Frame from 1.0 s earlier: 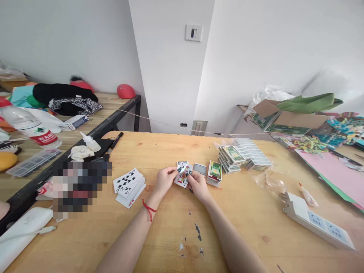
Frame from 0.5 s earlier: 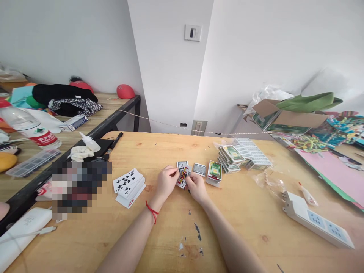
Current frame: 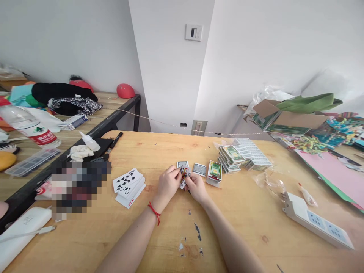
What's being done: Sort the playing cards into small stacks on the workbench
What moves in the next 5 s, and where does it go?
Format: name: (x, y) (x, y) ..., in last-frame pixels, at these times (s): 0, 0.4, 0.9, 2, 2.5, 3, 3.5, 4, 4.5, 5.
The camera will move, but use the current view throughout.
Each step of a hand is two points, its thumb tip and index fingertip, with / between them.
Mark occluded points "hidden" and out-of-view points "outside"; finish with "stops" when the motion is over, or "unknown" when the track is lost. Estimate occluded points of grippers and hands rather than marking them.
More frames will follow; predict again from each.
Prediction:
left hand: (180, 173)/(183, 175) (177, 169)/(179, 176) (178, 175)/(181, 176) (181, 172)/(179, 176) (181, 172)/(183, 175) (182, 172)/(179, 177) (181, 180)/(179, 179) (179, 177)/(178, 176) (178, 177)/(178, 174) (178, 176)/(180, 168)
right hand: (186, 179)/(186, 183) (186, 176)/(187, 181) (187, 181)/(187, 186) (185, 179)/(187, 186) (188, 177)/(188, 181) (186, 176)/(186, 180) (186, 176)/(186, 181) (188, 177)/(188, 179) (188, 179)/(186, 179) (189, 176)/(188, 170)

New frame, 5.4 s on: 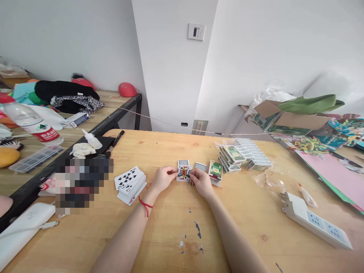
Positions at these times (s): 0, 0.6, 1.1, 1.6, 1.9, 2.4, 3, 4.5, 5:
left hand: (180, 174)/(180, 173) (180, 175)/(180, 175) (178, 174)/(179, 174) (179, 173)/(180, 167) (179, 172)/(180, 162) (178, 172)/(179, 162) (178, 173)/(180, 172) (177, 173)/(179, 173) (178, 174)/(176, 177)
right hand: (189, 174)/(190, 176) (189, 176)/(191, 177) (190, 175)/(191, 178) (189, 176)/(190, 176) (189, 177)/(187, 167) (189, 177)/(188, 162) (189, 175)/(190, 175) (191, 177)/(190, 179) (191, 176)/(191, 180)

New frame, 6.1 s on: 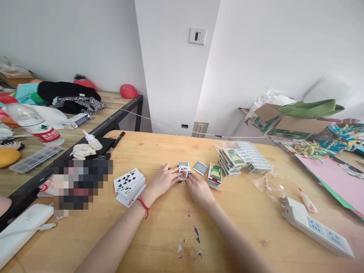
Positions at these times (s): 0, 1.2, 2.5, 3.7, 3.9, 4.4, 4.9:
folded playing cards with a jack face: (183, 174) (182, 186) (181, 186) (178, 199) (179, 199) (178, 200) (184, 184)
left hand: (181, 179)/(184, 176) (175, 183)/(178, 188) (174, 187)/(171, 189) (169, 196)/(176, 197) (173, 196)/(179, 197) (177, 197)/(181, 197) (171, 187)/(182, 177)
right hand: (189, 183)/(185, 182) (190, 184)/(188, 183) (190, 190)/(189, 190) (185, 201)/(185, 204) (188, 203)/(185, 206) (185, 208)/(184, 208) (188, 185)/(185, 186)

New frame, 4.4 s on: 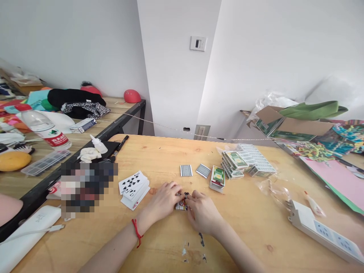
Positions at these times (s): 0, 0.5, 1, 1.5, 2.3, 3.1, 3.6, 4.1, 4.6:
folded playing cards with a jack face: (182, 202) (188, 187) (187, 174) (188, 178) (191, 181) (189, 178) (192, 181) (192, 183) (190, 183)
left hand: (181, 199)/(185, 200) (175, 189)/(185, 179) (183, 172)/(182, 164) (189, 184)/(190, 169) (193, 188)/(193, 173) (187, 184)/(182, 167) (188, 190)/(189, 173) (188, 191)/(192, 174) (187, 191)/(192, 175)
right hand: (189, 211)/(188, 211) (192, 188)/(189, 189) (194, 174)/(191, 174) (193, 178)/(189, 177) (198, 175)/(193, 179) (197, 182)/(191, 175) (199, 181)/(192, 175) (194, 186)/(189, 177) (189, 191)/(188, 173)

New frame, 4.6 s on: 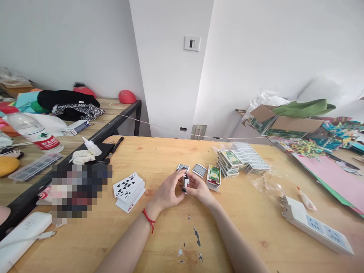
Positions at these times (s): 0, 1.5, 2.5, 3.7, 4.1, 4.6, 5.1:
right hand: (185, 191)/(184, 173) (186, 187)/(186, 173) (194, 180)/(185, 178) (188, 177)/(182, 179) (187, 177)/(185, 185) (192, 182)/(186, 178) (191, 182)/(184, 177)

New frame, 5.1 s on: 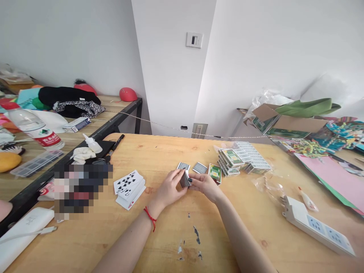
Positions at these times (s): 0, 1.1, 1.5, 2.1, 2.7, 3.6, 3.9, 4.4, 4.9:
folded playing cards with a jack face: (185, 179) (187, 180) (186, 180) (187, 181) (188, 183) (187, 190) (188, 185) (190, 186) (183, 177)
left hand: (185, 187)/(187, 170) (185, 188)/(189, 172) (185, 189)/(189, 172) (186, 190)/(188, 172) (186, 191)/(187, 172) (186, 185)/(185, 185) (189, 194)/(190, 176) (192, 196)/(192, 175) (180, 176)/(182, 180)
right hand: (191, 181)/(184, 175) (190, 179)/(184, 177) (189, 180)/(184, 177) (188, 181)/(189, 182) (192, 183)/(186, 179) (190, 195)/(183, 189) (191, 188)/(183, 183) (190, 183)/(184, 182) (191, 178)/(188, 182)

